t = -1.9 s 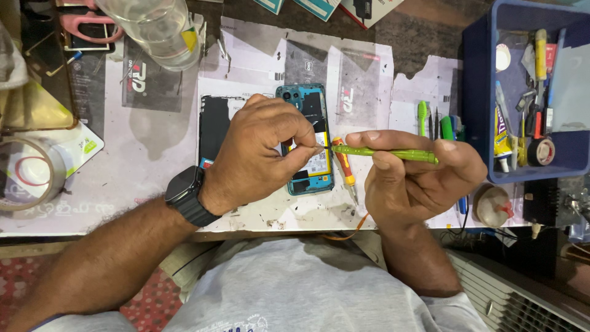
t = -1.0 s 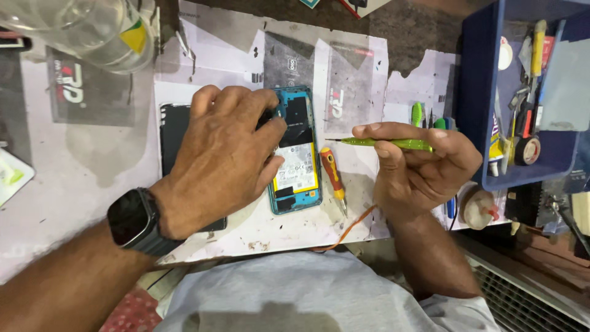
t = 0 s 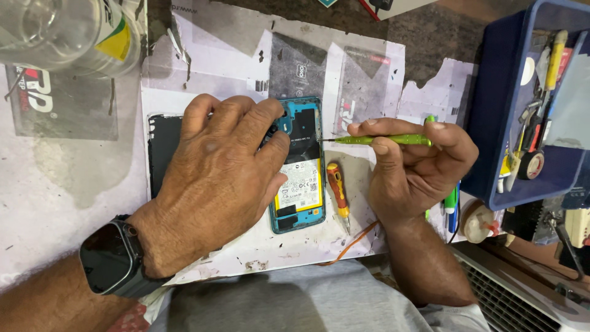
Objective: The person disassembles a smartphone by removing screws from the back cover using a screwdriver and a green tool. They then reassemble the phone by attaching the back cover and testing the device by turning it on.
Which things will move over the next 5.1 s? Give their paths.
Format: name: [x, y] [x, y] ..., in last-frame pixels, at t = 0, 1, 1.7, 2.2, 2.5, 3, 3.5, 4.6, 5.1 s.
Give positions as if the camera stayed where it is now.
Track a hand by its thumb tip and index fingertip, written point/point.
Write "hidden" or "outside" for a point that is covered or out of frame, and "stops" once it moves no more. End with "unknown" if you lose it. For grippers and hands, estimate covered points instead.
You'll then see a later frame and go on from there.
green precision screwdriver: [380, 140] [348, 158] [359, 159] [361, 162] [355, 160] [355, 157] [359, 161] [434, 234] [430, 248]
teal smartphone: [296, 164] [295, 168] [295, 170] [297, 170] [297, 170] [300, 169] [302, 169] [283, 210] [283, 210]
left hand: [282, 182]/[280, 139] [280, 185]/[278, 142] [279, 187]/[279, 142] [281, 187]/[281, 142] [281, 187]/[280, 144] [283, 185]/[281, 144] [285, 185]/[284, 149] [188, 282]/[145, 254] [155, 274]/[130, 268]
right hand: [384, 139]/[432, 123] [353, 161]/[369, 160] [352, 159]/[372, 140] [353, 161]/[371, 140] [356, 159]/[374, 138] [360, 154]/[374, 134] [353, 163]/[365, 144] [428, 234]/[438, 243] [296, 268]/[298, 274]

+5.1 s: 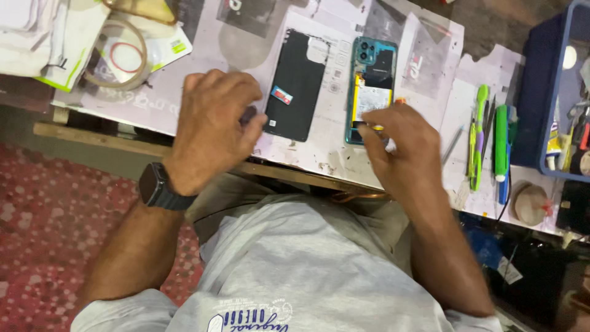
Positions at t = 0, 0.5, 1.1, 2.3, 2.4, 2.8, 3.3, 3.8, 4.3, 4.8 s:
SIM tray with red and blue card: [282, 95] [282, 95] [282, 95] [282, 95] [282, 95] [282, 95] [272, 88] [274, 87] [272, 87] [224, 79]
left hand: [262, 120]/[258, 97] [259, 134]/[249, 102] [262, 112]/[260, 85] [304, 122]/[305, 101] [301, 120]/[305, 102] [249, 89]/[253, 67] [253, 89]/[258, 73] [264, 89]/[264, 81] [262, 82]/[262, 82] [214, 83]/[212, 74]
right hand: [362, 128]/[368, 119] [285, 87]/[285, 63] [351, 56]/[353, 37] [391, 109]/[402, 95] [365, 95]/[385, 73] [302, 111]/[303, 90] [276, 101]/[278, 78] [278, 101]/[281, 76] [273, 96]/[275, 83] [231, 84]/[232, 75]

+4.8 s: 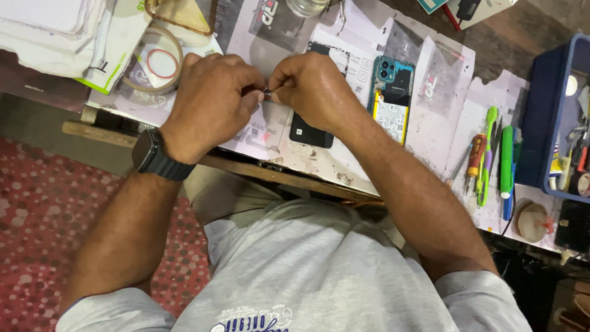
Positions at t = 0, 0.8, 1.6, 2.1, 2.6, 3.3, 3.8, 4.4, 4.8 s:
phone back cover, teal outside and black inside: [318, 101] [318, 101] [329, 96] [362, 92] [392, 99] [384, 100] [387, 105] [383, 101] [350, 90]
left hand: [260, 96]/[259, 88] [295, 129]/[295, 109] [306, 140]/[297, 130] [336, 117]/[326, 89] [361, 117]/[360, 112] [360, 114]/[360, 115] [361, 116]/[365, 113] [365, 114]/[369, 90] [374, 125]/[376, 98]
right hand: [274, 98]/[275, 89] [367, 57]/[364, 40] [355, 51]/[349, 44] [410, 48]/[408, 43] [458, 60]/[432, 49] [415, 93]/[407, 93] [425, 100]/[418, 98] [421, 98]/[417, 94] [386, 111]/[374, 93]

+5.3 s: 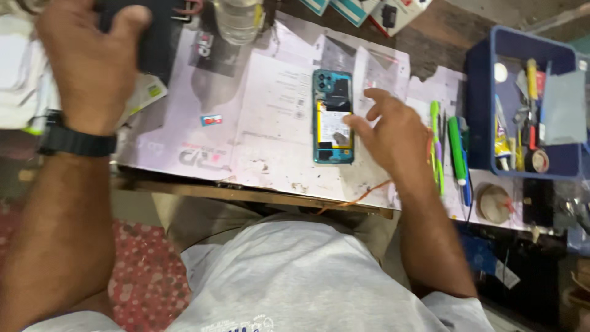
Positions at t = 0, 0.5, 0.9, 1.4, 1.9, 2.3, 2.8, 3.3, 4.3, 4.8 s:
teal smartphone: [333, 117] [333, 117] [330, 111] [336, 112] [333, 112] [336, 108] [341, 111] [339, 117] [364, 108] [372, 124]
phone back cover, teal outside and black inside: [146, 28] [149, 42] [167, 45] stops
left hand: [136, 30]/[125, 15] [115, 42]/[108, 34] [190, 108]/[187, 96] [212, 123]/[208, 111] [247, 142]/[243, 126] [286, 149]/[285, 131] [323, 124]/[320, 99] [328, 137]/[334, 118] [346, 142]/[354, 123] [239, 123]/[239, 107]
right hand: [348, 121]/[369, 96] [328, 124]/[355, 94] [309, 132]/[348, 97] [316, 133]/[354, 94] [318, 135]/[361, 90] [324, 132]/[359, 81] [332, 138]/[367, 78] [327, 153]/[368, 88] [389, 139]/[361, 98] [392, 141]/[367, 113]

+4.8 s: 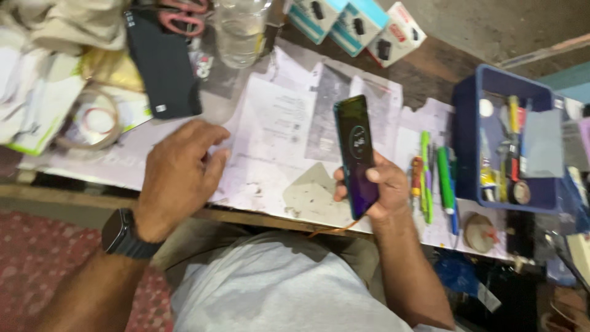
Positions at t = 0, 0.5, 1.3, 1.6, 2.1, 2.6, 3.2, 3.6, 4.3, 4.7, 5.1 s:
teal smartphone: [357, 157] [344, 153] [334, 159] [334, 158] [333, 157] [329, 161] [335, 160] [340, 158] [350, 156] [349, 164] [343, 164]
SIM tray with red and blue card: [204, 142] [204, 142] [204, 143] [204, 143] [207, 143] [212, 143] [283, 147] [322, 148] [329, 146] [328, 143] [326, 140]
left hand: [228, 153]/[229, 137] [189, 150]/[186, 139] [197, 150]/[190, 146] [194, 150]/[185, 145] [197, 151]/[188, 145] [201, 148]/[197, 143] [265, 150]/[263, 148] [306, 149]/[305, 144] [310, 142]/[310, 136] stops
right hand: [375, 175]/[351, 147] [361, 172]/[336, 149] [353, 179]/[326, 152] [351, 177]/[326, 152] [351, 176]/[325, 151] [342, 171]/[324, 152] [347, 170]/[328, 149] [353, 167]/[331, 146] [364, 169]/[332, 137] [363, 176]/[332, 145] [355, 178]/[329, 148]

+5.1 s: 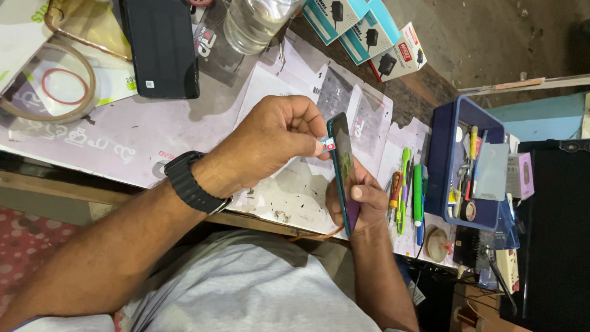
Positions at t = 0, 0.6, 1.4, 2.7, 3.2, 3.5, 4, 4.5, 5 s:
teal smartphone: [344, 173] [342, 173] [334, 171] [322, 169] [335, 172] [335, 174] [335, 176] [334, 178] [341, 182]
SIM tray with red and blue card: [327, 144] [322, 145] [309, 142] hidden [312, 141] [311, 142] [313, 146] hidden hidden
left hand: [322, 147]/[322, 140] [318, 146]/[316, 140] [306, 143]/[303, 137] [295, 138]/[296, 121] [308, 150]/[331, 115] [309, 150]/[329, 119] [310, 150]/[330, 121] [312, 150]/[329, 124] [316, 147]/[336, 124]
right hand: [357, 191]/[330, 153] [355, 192]/[328, 151] [341, 193]/[321, 152] [325, 192]/[322, 149] [339, 192]/[330, 142] [336, 191]/[330, 138] [339, 197]/[339, 133] [340, 198]/[340, 137] [361, 197]/[326, 143]

